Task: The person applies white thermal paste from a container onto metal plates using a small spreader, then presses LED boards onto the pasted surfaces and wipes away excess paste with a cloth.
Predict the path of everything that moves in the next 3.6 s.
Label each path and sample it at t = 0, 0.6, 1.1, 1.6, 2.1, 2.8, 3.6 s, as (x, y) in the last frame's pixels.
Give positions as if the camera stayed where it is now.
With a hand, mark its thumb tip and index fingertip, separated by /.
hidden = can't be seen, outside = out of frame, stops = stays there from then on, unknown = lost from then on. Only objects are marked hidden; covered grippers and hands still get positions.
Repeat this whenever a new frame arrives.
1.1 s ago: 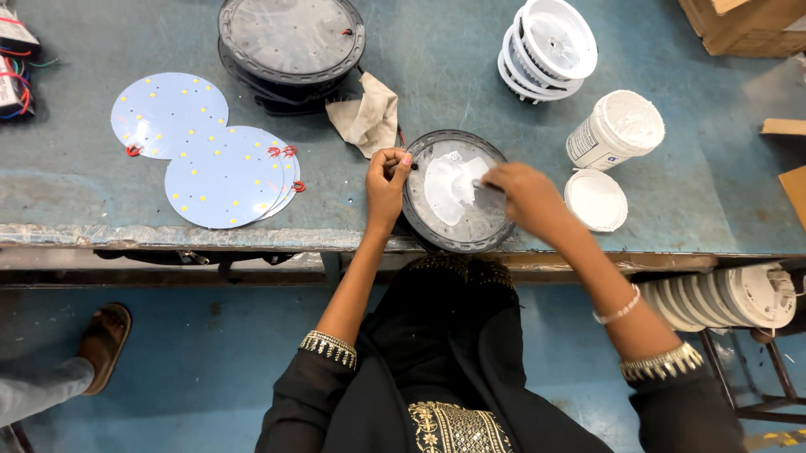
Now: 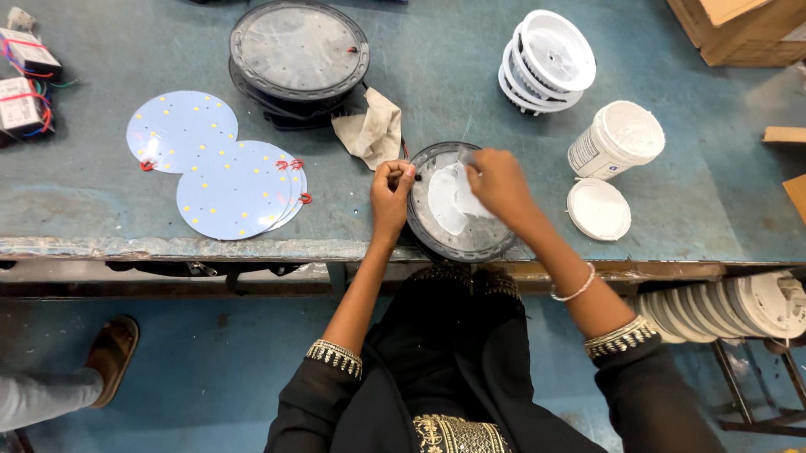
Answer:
small paste spreader: (471, 161) (449, 165) (466, 198) (477, 234) (474, 211) (518, 186) (619, 119)
left hand: (411, 169)/(408, 169) (406, 168)/(407, 167) (406, 168)/(406, 166) (406, 169)/(406, 169) (406, 168)/(406, 167) (415, 191)/(412, 181) (410, 198)/(409, 197)
right hand: (468, 170)/(467, 165) (451, 175)/(446, 168) (461, 205)/(444, 194) (503, 232)/(476, 222) (486, 215)/(466, 203) (517, 194)/(516, 183) (622, 134)/(617, 120)

